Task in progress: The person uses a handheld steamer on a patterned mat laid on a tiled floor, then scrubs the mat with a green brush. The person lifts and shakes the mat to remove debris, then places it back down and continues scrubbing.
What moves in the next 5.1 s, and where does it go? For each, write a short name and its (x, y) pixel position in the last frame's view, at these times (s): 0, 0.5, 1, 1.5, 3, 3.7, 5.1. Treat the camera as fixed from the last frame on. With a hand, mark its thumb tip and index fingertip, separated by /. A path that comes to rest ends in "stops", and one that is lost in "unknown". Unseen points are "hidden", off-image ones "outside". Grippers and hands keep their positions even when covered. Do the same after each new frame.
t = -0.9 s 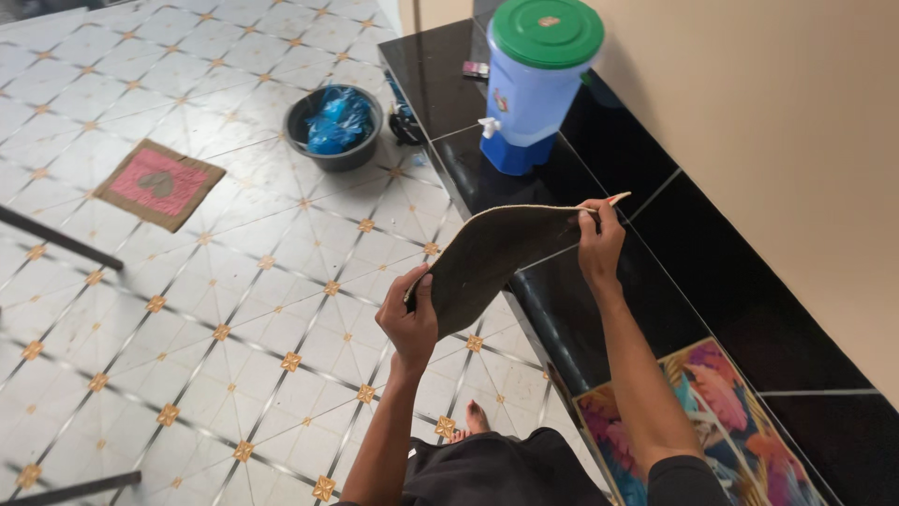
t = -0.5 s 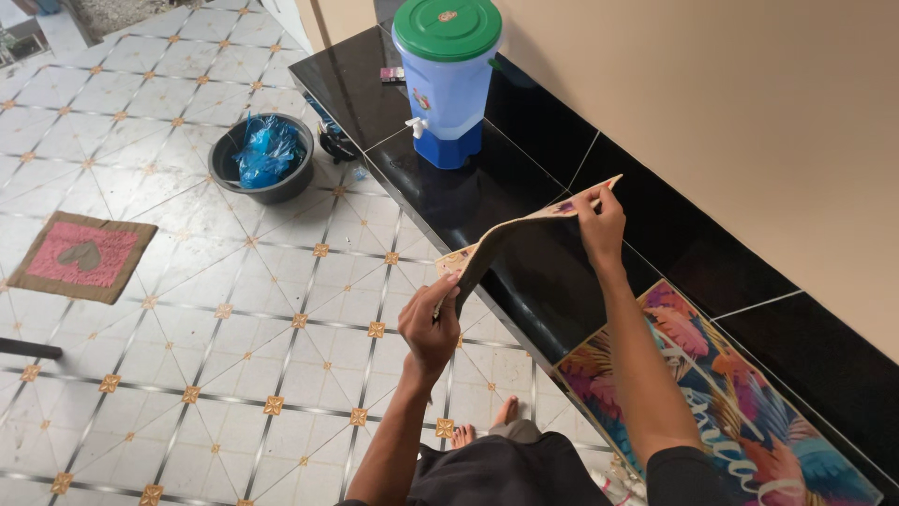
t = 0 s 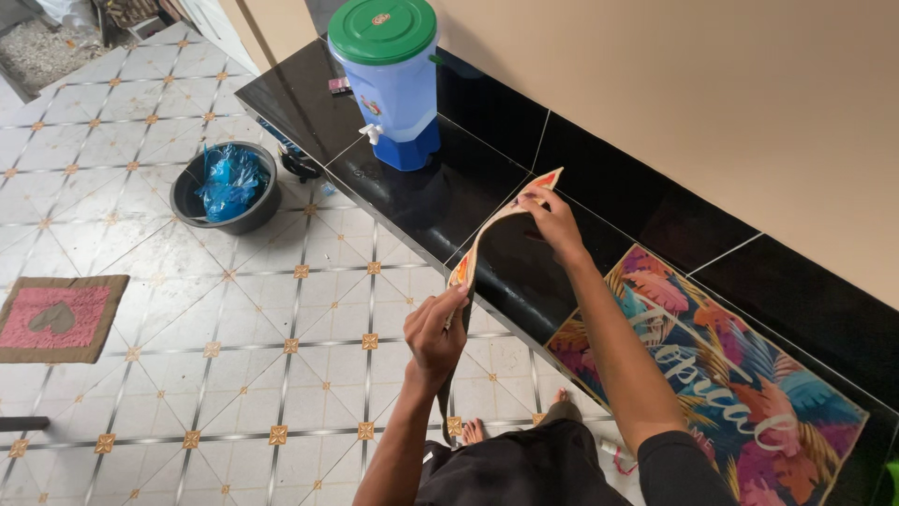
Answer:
seashell patterned mat: (475, 260) (535, 271) (611, 287) (672, 315) (702, 380) (700, 379) (689, 372)
left hand: (463, 294)/(463, 289) (592, 337)/(616, 333) (713, 391)/(747, 388) (787, 430)/(821, 425) outside outside outside
right hand: (525, 202)/(522, 194) (585, 217)/(586, 178) (695, 235)/(705, 197) (788, 289)/(805, 253) (855, 438)/(857, 432) (854, 433)/(853, 426) (846, 436)/(870, 420)

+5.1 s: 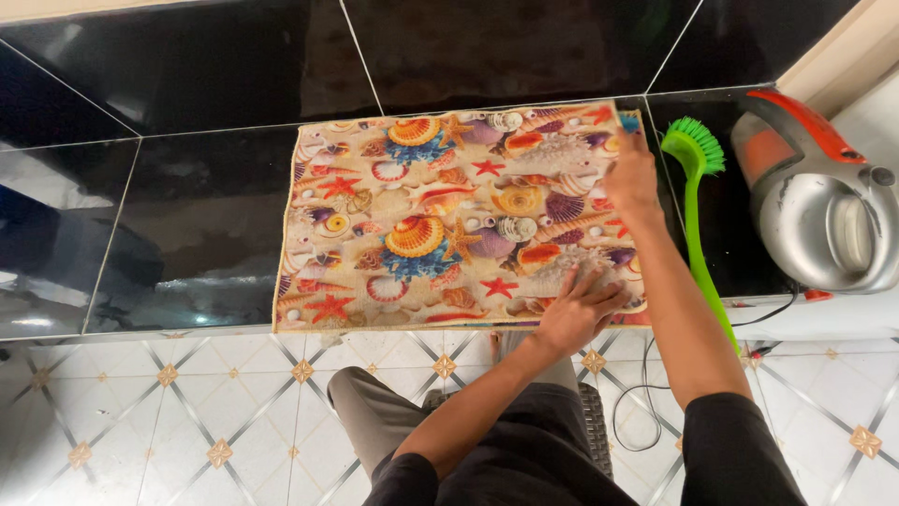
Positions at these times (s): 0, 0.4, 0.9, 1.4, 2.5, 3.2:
green long-handled scrub brush: (694, 229) (694, 229) (694, 229) (691, 248) (541, 222) (429, 235)
left hand: (613, 314)/(626, 294) (579, 298)/(583, 270) (425, 246)/(408, 219) (421, 245)/(402, 221) (451, 247)/(441, 225) (389, 247)/(375, 228)
right hand: (613, 159)/(618, 126) (543, 198)/(547, 176) (625, 201)/(633, 182) (675, 224)/(690, 212) (538, 202)/(531, 193) (414, 218)/(412, 201)

